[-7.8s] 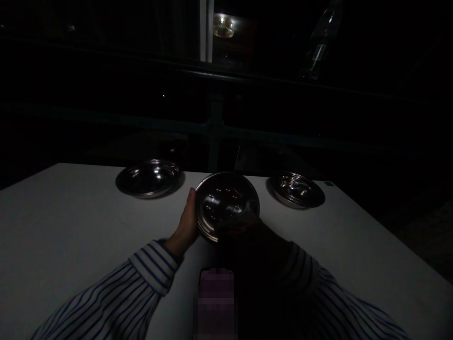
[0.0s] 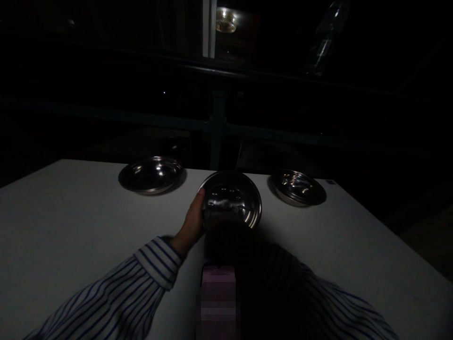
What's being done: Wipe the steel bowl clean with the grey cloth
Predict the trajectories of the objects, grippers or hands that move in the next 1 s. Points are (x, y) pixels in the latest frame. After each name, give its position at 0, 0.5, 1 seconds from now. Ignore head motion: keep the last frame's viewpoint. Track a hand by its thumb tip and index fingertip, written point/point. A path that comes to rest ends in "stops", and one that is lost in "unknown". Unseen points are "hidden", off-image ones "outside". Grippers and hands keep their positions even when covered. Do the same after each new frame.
grey cloth: hidden (224, 218) (246, 214)

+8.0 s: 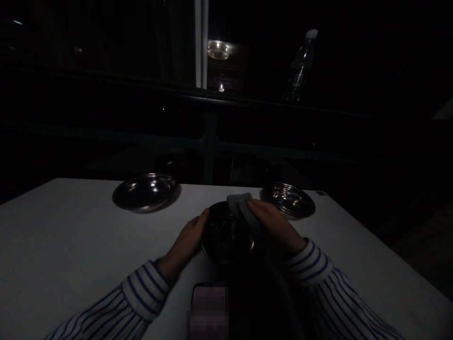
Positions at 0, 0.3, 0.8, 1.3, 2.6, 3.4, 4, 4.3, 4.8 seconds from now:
steel bowl: (229, 233) (229, 235) (229, 238) (230, 238) (233, 234) (226, 246) (228, 238) (227, 236) (224, 231)
grey cloth: (242, 209) (240, 213) (231, 219) (225, 218) (225, 227) (212, 239) (219, 231) (213, 231) hidden
left hand: (209, 213)/(216, 219) (213, 211)/(210, 209) (223, 215)/(223, 211) (217, 211)/(217, 201) (210, 212)/(215, 221) (200, 223)/(208, 224) (198, 219)/(208, 219) (200, 221)/(210, 221) (197, 216)/(208, 217)
right hand: (245, 202)/(242, 214) (247, 200)/(237, 209) (230, 216)/(231, 214) (233, 220)/(221, 211) (232, 233)/(227, 227) (219, 247)/(210, 248) (224, 233)/(217, 227) (215, 248)/(210, 242) unknown

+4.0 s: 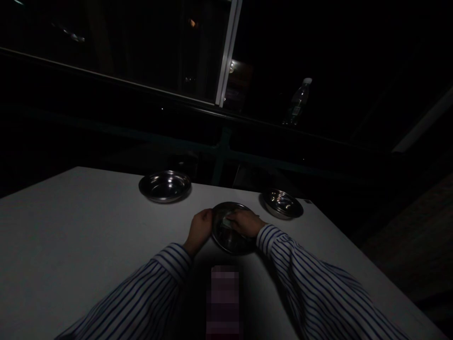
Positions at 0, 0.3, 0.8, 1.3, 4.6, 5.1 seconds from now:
steel bowl: (236, 228) (236, 225) (234, 222) (234, 222) (231, 219) (231, 219)
grey cloth: (227, 223) (223, 222) hidden hidden hidden (218, 216)
right hand: (232, 224)/(225, 220) (225, 235)/(220, 231) unknown

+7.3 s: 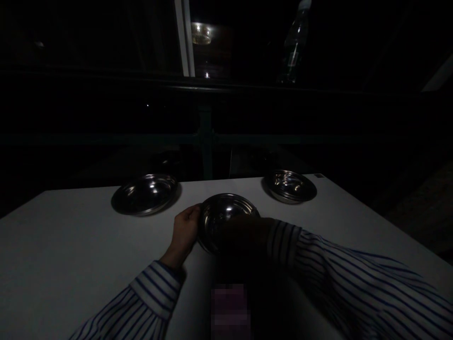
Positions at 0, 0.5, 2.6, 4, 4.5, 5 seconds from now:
grey cloth: hidden (216, 228) (213, 225) hidden (217, 218) hidden
right hand: (224, 244)/(219, 239) (219, 234)/(217, 230) (222, 237)/(215, 234) unknown

